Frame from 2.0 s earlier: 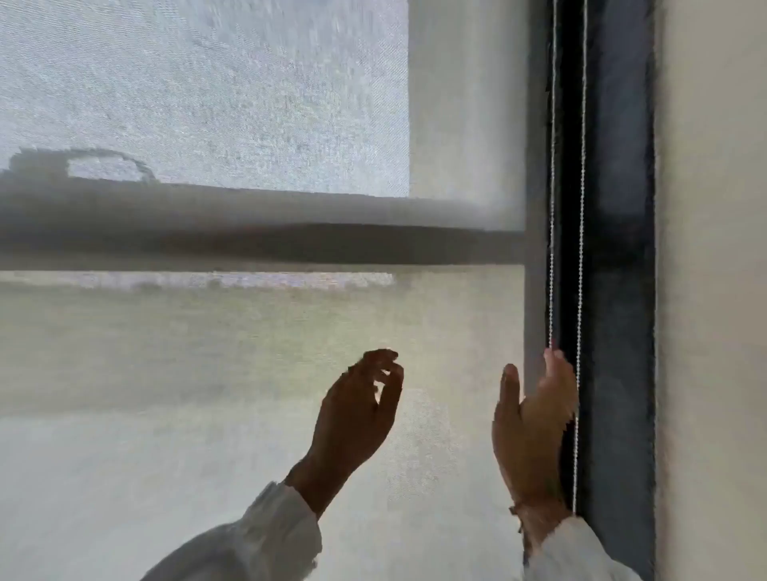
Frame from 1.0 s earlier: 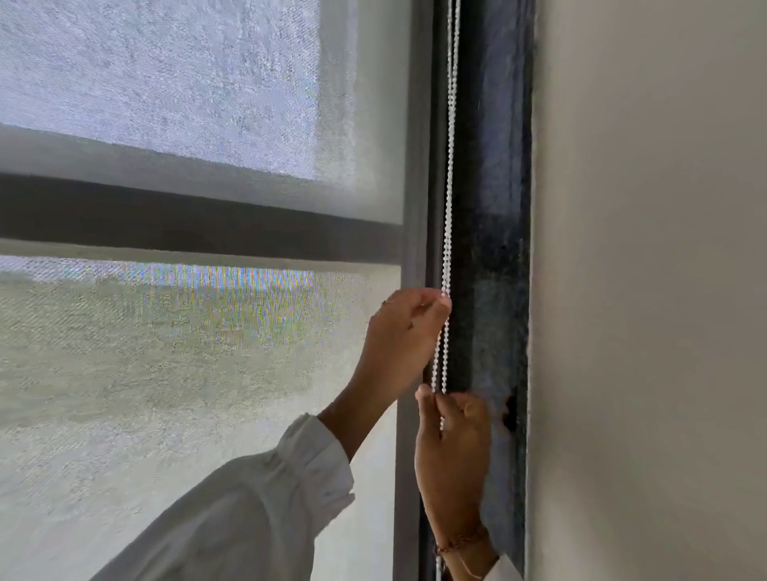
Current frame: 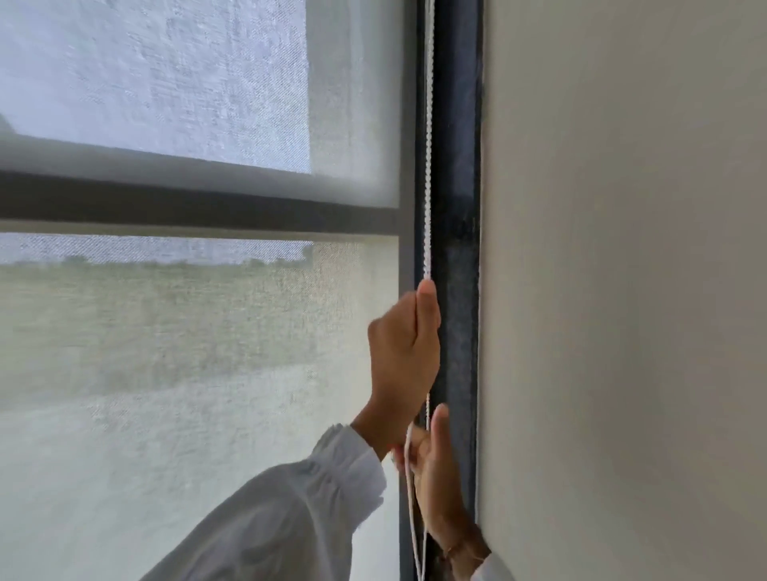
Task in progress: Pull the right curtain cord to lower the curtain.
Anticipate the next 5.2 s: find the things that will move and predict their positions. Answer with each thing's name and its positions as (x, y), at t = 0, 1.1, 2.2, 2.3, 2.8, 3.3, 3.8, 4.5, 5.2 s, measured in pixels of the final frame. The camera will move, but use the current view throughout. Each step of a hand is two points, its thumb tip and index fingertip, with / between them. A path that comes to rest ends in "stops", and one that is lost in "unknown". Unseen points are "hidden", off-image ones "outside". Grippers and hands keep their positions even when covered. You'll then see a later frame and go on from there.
white beaded curtain cord: (428, 287) (521, 321) (437, 262) (421, 269) (458, 253) (492, 242) (473, 272) (493, 249) (496, 243)
grey roller curtain: (210, 287) (109, 315) (169, 275) (173, 279) (197, 270) (209, 261) (212, 270) (209, 233) (196, 196)
left hand: (428, 287)/(435, 330) (456, 107)/(509, 166) (372, 243)/(413, 248) (383, 203)/(423, 217) (440, 276)/(458, 310) (400, 334)/(424, 345) (440, 166)/(469, 183) (463, 342)/(478, 378) (460, 211)/(488, 229)
right hand: (440, 398)/(376, 431) (438, 440)/(420, 523) (430, 322)/(415, 380) (411, 374)/(398, 425) (509, 244)/(455, 245) (485, 220)/(460, 263) (447, 360)/(442, 400) (475, 167)/(454, 194) (469, 362)/(455, 401)

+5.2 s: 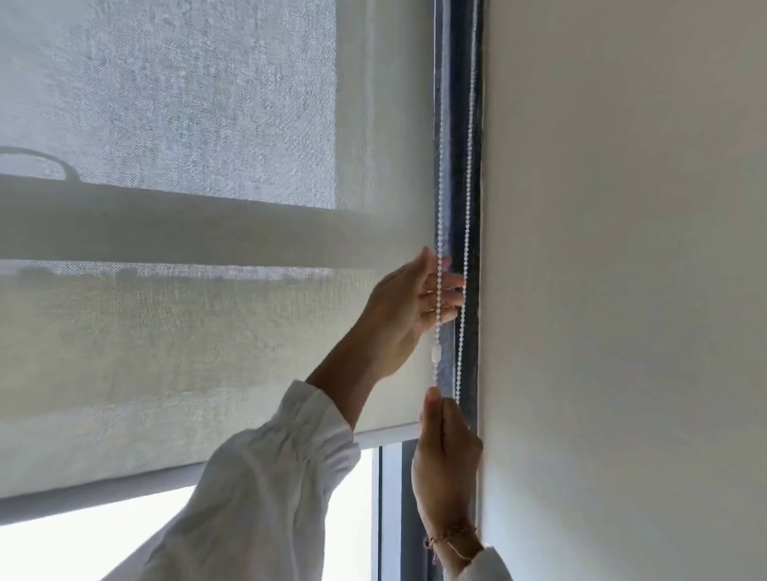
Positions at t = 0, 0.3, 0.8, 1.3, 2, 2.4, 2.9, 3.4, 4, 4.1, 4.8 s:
white beaded curtain cord: (440, 294) (412, 277) (421, 288) (420, 286) (422, 273) (400, 280) (404, 274) (416, 274) (424, 276) (427, 272) (434, 278)
grey roller curtain: (216, 240) (212, 236) (206, 226) (200, 214) (202, 181) (205, 183) (189, 151) (195, 134) (189, 125) (187, 121) (150, 91)
left hand: (432, 257)/(459, 272) (411, 255)/(418, 293) (425, 333)/(424, 370) (413, 341)/(412, 372) (392, 183)/(424, 200) (378, 170)/(388, 206) (404, 292)/(408, 330) (405, 357)/(401, 402) (395, 381)/(392, 421) (394, 379)/(393, 420) (395, 393)/(395, 442)
right hand: (435, 392)/(424, 427) (434, 375)/(405, 395) (466, 237)/(432, 243) (433, 178)/(425, 221) (424, 342)/(420, 394) (410, 326)/(383, 362) (454, 193)/(421, 204) (429, 151)/(419, 196) (432, 192)/(421, 235) (437, 191)/(426, 234) (445, 191)/(418, 245)

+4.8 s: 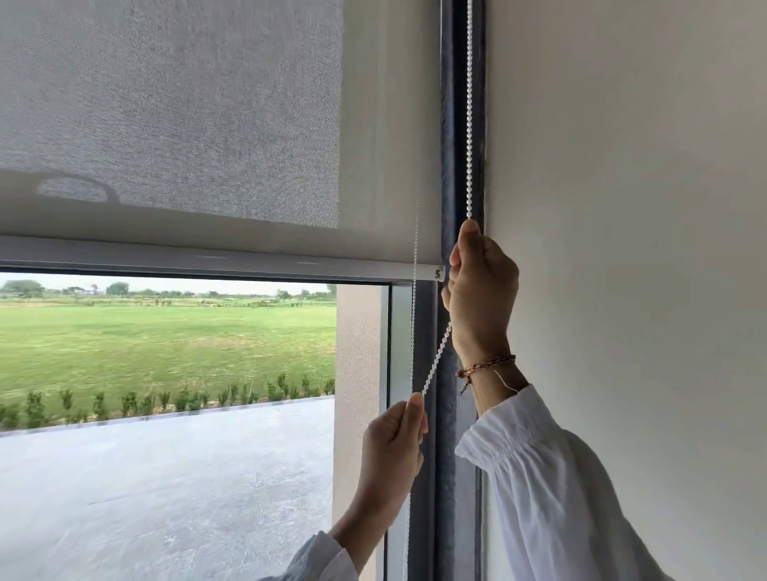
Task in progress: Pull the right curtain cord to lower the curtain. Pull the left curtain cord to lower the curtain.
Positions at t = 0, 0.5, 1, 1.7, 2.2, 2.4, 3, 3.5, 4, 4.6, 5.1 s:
white beaded curtain cord: (455, 294) (449, 321) (405, 314) hidden hidden hidden hidden hidden hidden hidden hidden
grey roller curtain: (224, 138) (195, 130) (6, 104) (6, 104) (6, 104) hidden hidden hidden hidden hidden hidden
left hand: (418, 396)/(420, 438) (434, 409)/(450, 457) (252, 506)/(275, 484) unknown
right hand: (466, 221)/(444, 266) (454, 282)/(431, 280) (342, 378)/(389, 343) unknown

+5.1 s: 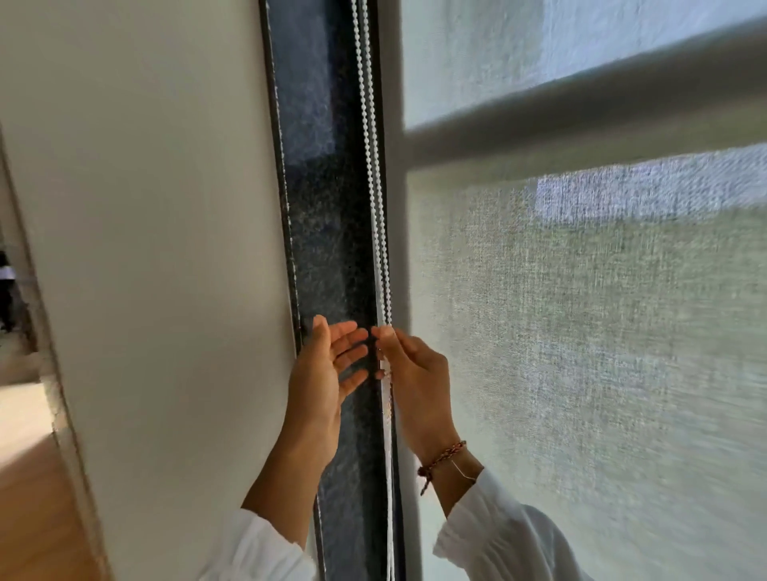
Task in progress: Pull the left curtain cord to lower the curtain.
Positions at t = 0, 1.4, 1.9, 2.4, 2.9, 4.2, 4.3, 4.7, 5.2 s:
white beaded curtain cord: (386, 294) (613, 297) (299, 353) (15, 420) (62, 330) hidden hidden hidden hidden
grey roller curtain: (581, 287) outside outside outside outside outside outside hidden hidden
left hand: (321, 314)/(363, 317) (524, 185)/(524, 215) (312, 293)/(343, 408) outside outside/(276, 396) unknown
right hand: (382, 327)/(364, 332) (763, 406)/(731, 534) (561, 209)/(483, 229) outside (32, 38)/outside unknown

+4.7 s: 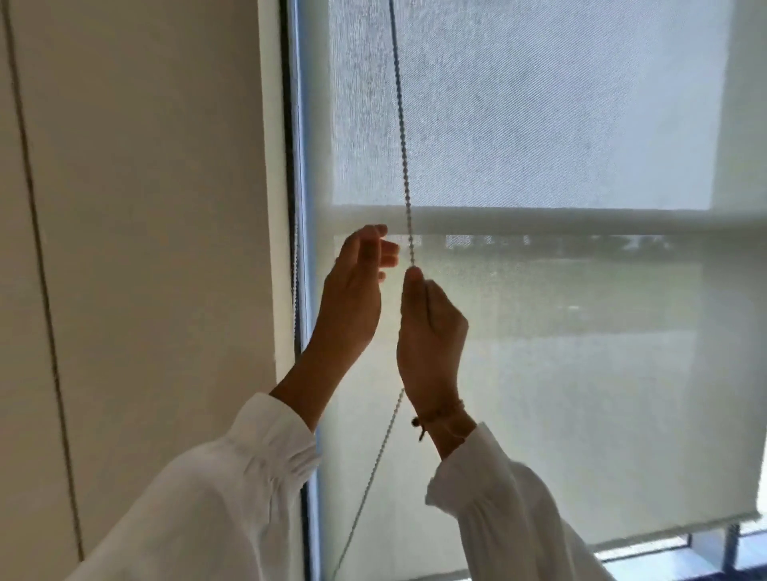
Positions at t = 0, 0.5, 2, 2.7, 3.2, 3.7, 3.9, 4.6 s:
white beaded curtain cord: (412, 287) (284, 255) (285, 235) (310, 232) (285, 231) (284, 250) (285, 259) (274, 251)
grey roller curtain: (539, 276) (435, 236) (389, 197) (408, 181) (410, 165) (406, 161) (409, 155) (398, 124)
left hand: (363, 228)/(389, 227) (274, 191)/(293, 224) (276, 173)/(284, 214) (307, 308)/(308, 343) (275, 157)/(297, 180) (281, 254)/(303, 292) (285, 296)/(297, 335) (257, 143)/(300, 178)
right hand: (410, 273)/(411, 316) (358, 305)/(324, 321) (350, 286)/(321, 318) (316, 164)/(293, 212) (303, 320)/(294, 358) (329, 202)/(295, 219) (289, 154)/(270, 187) (282, 295)/(277, 339)

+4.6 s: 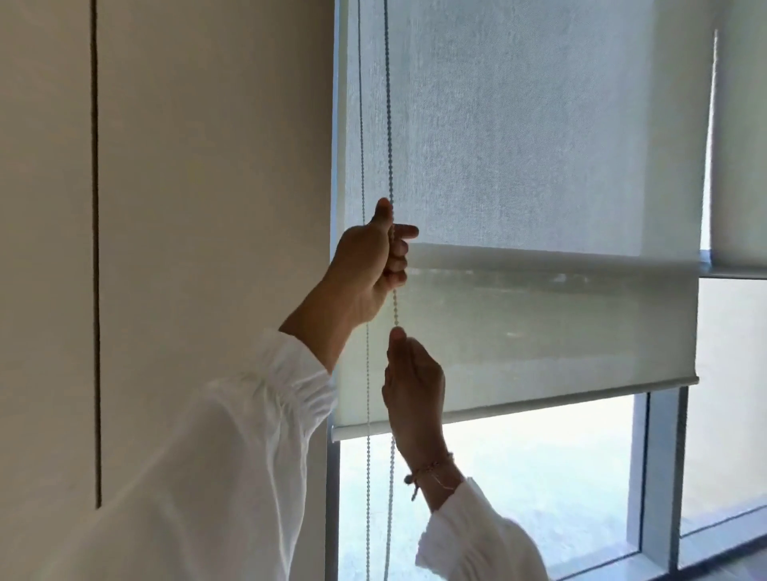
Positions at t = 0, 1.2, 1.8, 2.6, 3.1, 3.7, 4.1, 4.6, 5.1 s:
white beaded curtain cord: (394, 294) (406, 279) (399, 284) (395, 284) (407, 281) (398, 273) (392, 269) (389, 270) (375, 265)
grey roller curtain: (524, 204) (515, 189) (516, 184) (516, 161) (518, 144) (522, 132) (520, 127) (511, 128) (508, 124)
left hand: (389, 204)/(422, 234) (373, 304)/(417, 329) (389, 219)/(407, 252) (391, 367)/(413, 396) (378, 234)/(406, 233) (392, 192)/(413, 222) (379, 204)/(400, 236) (380, 211)/(399, 246) (373, 239)/(391, 272)
right hand: (392, 331)/(395, 371) (407, 269)/(399, 310) (450, 304)/(398, 323) (401, 197)/(399, 243) (406, 289)/(410, 342) (406, 318)/(413, 367) (391, 326)/(401, 374) (398, 331)/(413, 377) (389, 347)/(403, 392)

